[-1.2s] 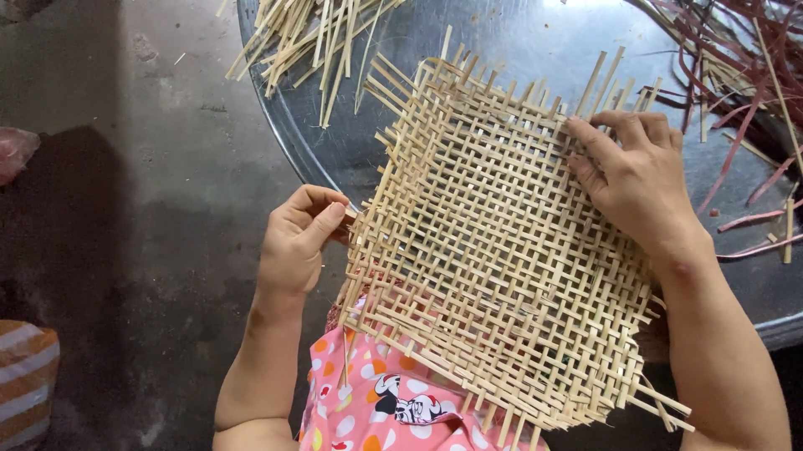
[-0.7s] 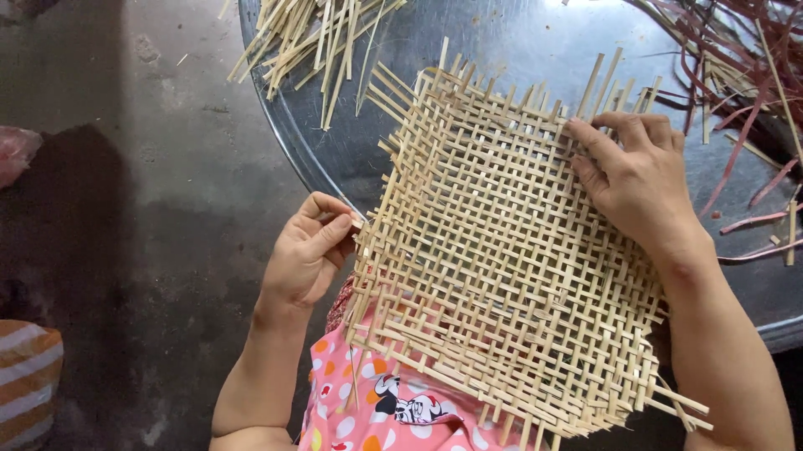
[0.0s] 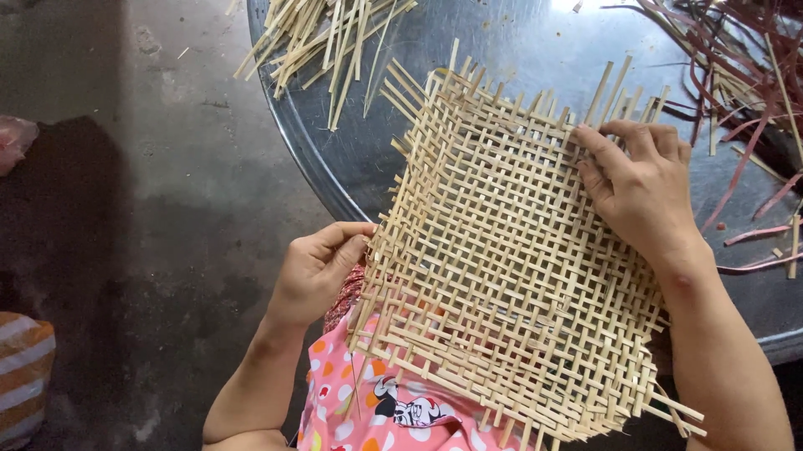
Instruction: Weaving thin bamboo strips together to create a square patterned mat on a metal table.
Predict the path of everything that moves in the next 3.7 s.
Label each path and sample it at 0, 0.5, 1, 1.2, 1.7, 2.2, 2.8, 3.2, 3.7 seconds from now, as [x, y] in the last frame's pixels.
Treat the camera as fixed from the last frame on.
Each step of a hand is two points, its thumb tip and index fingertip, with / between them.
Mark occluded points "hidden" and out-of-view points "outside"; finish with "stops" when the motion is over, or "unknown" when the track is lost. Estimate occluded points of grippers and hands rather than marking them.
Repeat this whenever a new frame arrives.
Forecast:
left hand: [360, 240]/[378, 232] [361, 228]/[367, 226] [357, 218]/[346, 226] [340, 224]/[356, 236] [352, 222]/[356, 232] [350, 229]/[358, 229] [345, 234]/[354, 230] [354, 241]/[365, 238] [296, 224]/[313, 215]

